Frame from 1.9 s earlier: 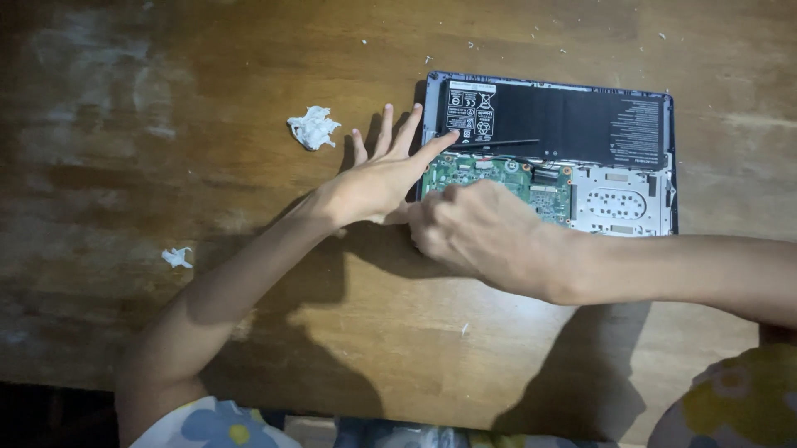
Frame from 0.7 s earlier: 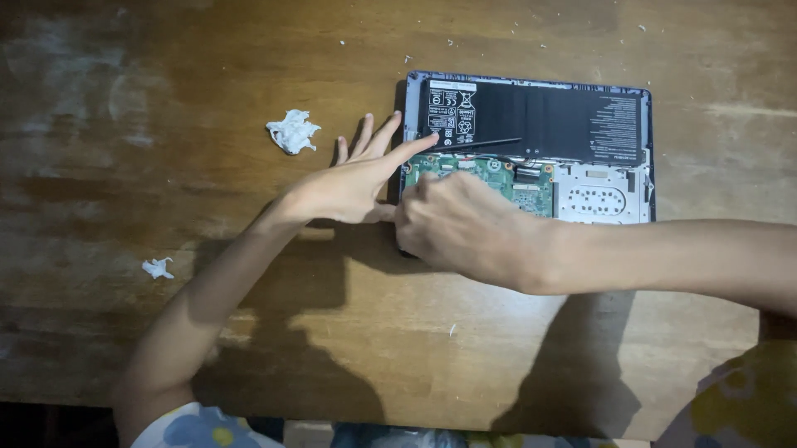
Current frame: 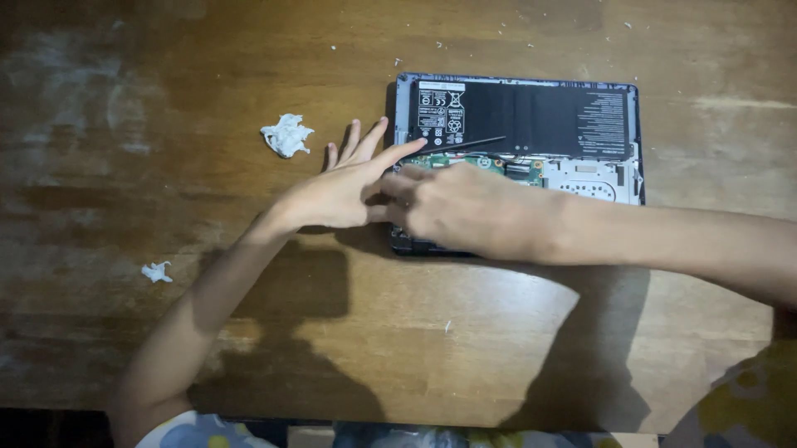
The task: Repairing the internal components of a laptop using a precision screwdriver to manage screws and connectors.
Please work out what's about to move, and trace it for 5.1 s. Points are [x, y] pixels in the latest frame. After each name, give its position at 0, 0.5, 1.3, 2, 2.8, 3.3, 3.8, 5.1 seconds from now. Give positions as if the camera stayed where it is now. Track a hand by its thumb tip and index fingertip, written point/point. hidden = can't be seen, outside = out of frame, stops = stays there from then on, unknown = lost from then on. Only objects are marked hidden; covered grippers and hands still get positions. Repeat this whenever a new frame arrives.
left hand: [385, 215]/[423, 144] [374, 177]/[391, 178] [389, 221]/[391, 208] [403, 228]/[393, 216] [410, 238]/[397, 217] [410, 235]/[392, 216] [402, 229]/[385, 221] [399, 221]/[399, 234]
right hand: [405, 225]/[397, 212] [379, 236]/[398, 237] [424, 227]/[378, 208] [393, 228]/[410, 215] [394, 247]/[400, 222] [393, 245]/[404, 223] [388, 237]/[404, 221] [384, 234]/[391, 220]

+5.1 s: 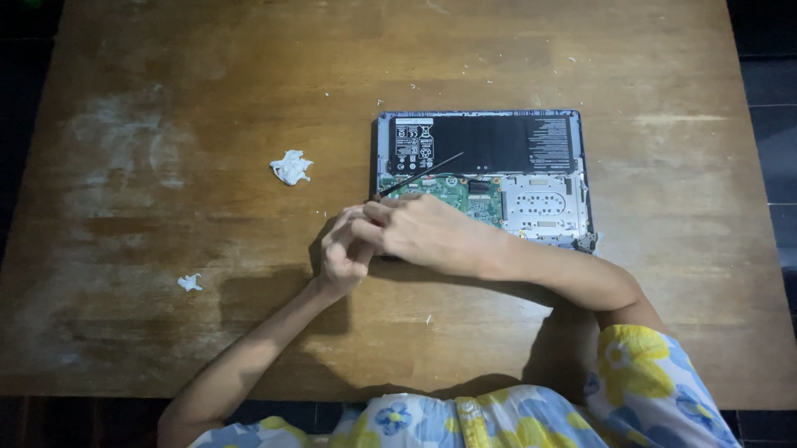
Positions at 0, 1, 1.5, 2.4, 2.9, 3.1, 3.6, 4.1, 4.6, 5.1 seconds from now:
red-handled screwdriver: hidden hidden hidden [635, 93] [618, 91] [607, 95] [604, 96] [593, 100] stops
left hand: [380, 233]/[381, 243] [382, 249]/[379, 234] [374, 241]/[375, 222] [520, 215]/[527, 161] [544, 216]/[544, 148] stops
right hand: [364, 242]/[370, 232] [367, 251]/[375, 233] [370, 242]/[372, 228] [639, 88]/[651, 85] [623, 85]/[629, 82] [612, 88]/[618, 87] [612, 87]/[615, 88] [587, 88]/[626, 94] [583, 84]/[611, 91] [579, 89]/[616, 90]

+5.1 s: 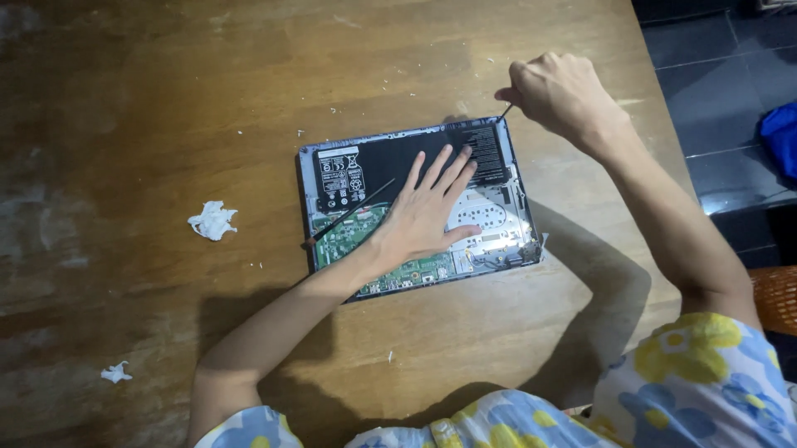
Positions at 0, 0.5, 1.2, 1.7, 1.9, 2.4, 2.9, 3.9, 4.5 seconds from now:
right hand: [497, 95]/[533, 92] [509, 107]/[522, 92] [498, 100]/[532, 97] [510, 131]/[518, 91] [512, 116]/[533, 103] [514, 97]/[526, 95] [504, 100]/[524, 95] [519, 81]/[526, 91] [497, 100]/[514, 85]

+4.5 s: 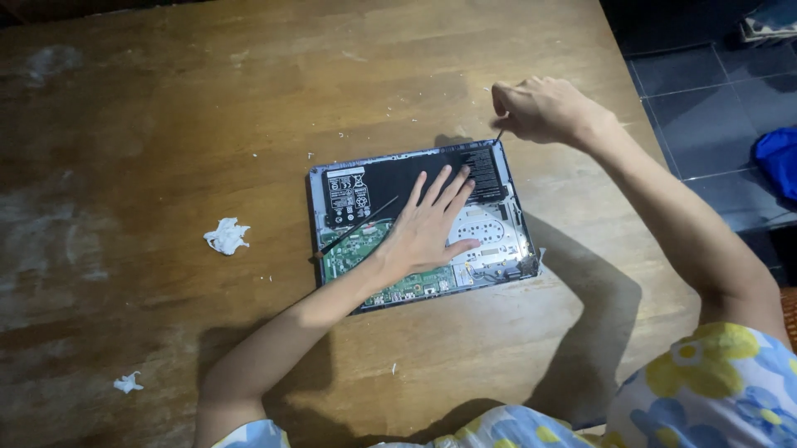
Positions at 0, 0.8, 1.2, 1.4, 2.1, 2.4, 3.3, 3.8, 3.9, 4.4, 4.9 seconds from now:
red-handled screwdriver: [502, 129] [513, 85] [378, 198] [279, 216] [284, 255] [285, 262] stops
thin black brush: [356, 227] [356, 227] [357, 227] [358, 227] [397, 203] [386, 213] [328, 164] [336, 145] [347, 134] [387, 137] [419, 131]
left hand: [482, 243]/[473, 180] [472, 210]/[470, 167] [362, 172]/[388, 161] [285, 211]/[299, 220] [297, 252]/[275, 258] [375, 302]/[364, 277] [404, 320]/[398, 279] stops
right hand: [493, 125]/[508, 111] [522, 73]/[533, 86] [392, 201]/[395, 176] [392, 198]/[389, 196] [425, 193]/[420, 190] [400, 213]/[395, 206] [318, 169]/[319, 175] [328, 147]/[336, 153] [338, 132]/[344, 133] [383, 134]/[387, 136] [414, 130]/[419, 130]

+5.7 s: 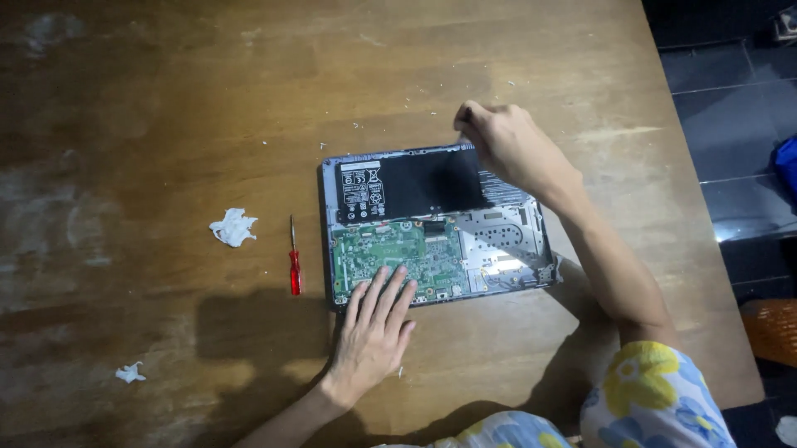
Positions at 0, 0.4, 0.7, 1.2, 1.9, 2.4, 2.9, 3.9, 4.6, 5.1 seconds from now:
thin black brush: [464, 128] [478, 130] [487, 133] [505, 140] [526, 119] [546, 139] [548, 139] [553, 159] [510, 185] [505, 176]
left hand: [417, 323]/[411, 280] [416, 322]/[411, 281] [416, 322]/[413, 281] [416, 322]/[412, 281] [416, 322]/[413, 282] [415, 322]/[414, 281] [416, 321]/[414, 282] [412, 322]/[416, 284] [412, 322]/[416, 283] [334, 284]/[350, 277]
right hand: [459, 126]/[462, 127] [471, 135]/[467, 133] [486, 137]/[482, 135] [499, 147]/[495, 141] [528, 124]/[520, 120] [546, 127]/[540, 140] [550, 129]/[543, 149] [544, 154]/[548, 179] [508, 179]/[503, 198] [504, 179]/[495, 184]

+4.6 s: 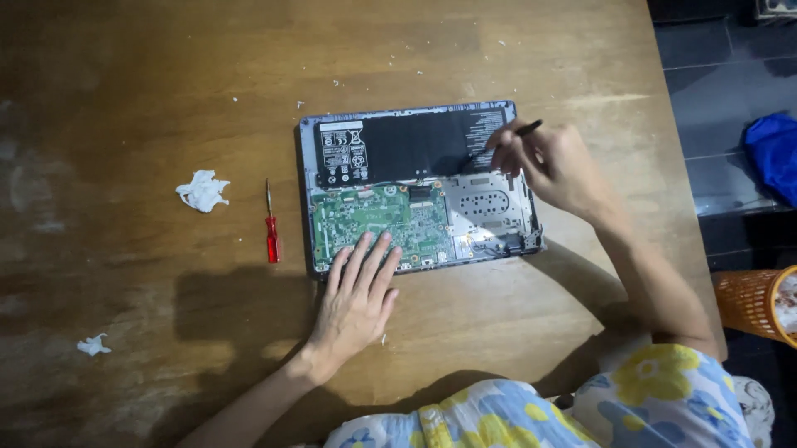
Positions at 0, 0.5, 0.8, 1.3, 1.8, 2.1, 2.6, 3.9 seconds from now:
thin black brush: [501, 144] [495, 136] [559, 144] [574, 167] [581, 167] [583, 167] [580, 170] [575, 169]
large crumpled white tissue: [202, 190] [202, 190] [205, 187] [421, 165] [378, 153] [511, 110] [390, 134] [445, 132]
left hand: [396, 288]/[401, 248] [315, 245]/[331, 239] [206, 216]/[226, 191] [406, 183]/[433, 164] [375, 164]/[385, 160] [502, 127]/[505, 140] [383, 148]/[387, 149] [433, 143]/[433, 152]
right hand: [499, 138]/[492, 159] [494, 139]/[484, 145] [575, 142]/[551, 142] [594, 175]/[573, 166] [598, 184]/[576, 173] [600, 187]/[573, 167] [598, 189]/[570, 172] [592, 186]/[570, 172]

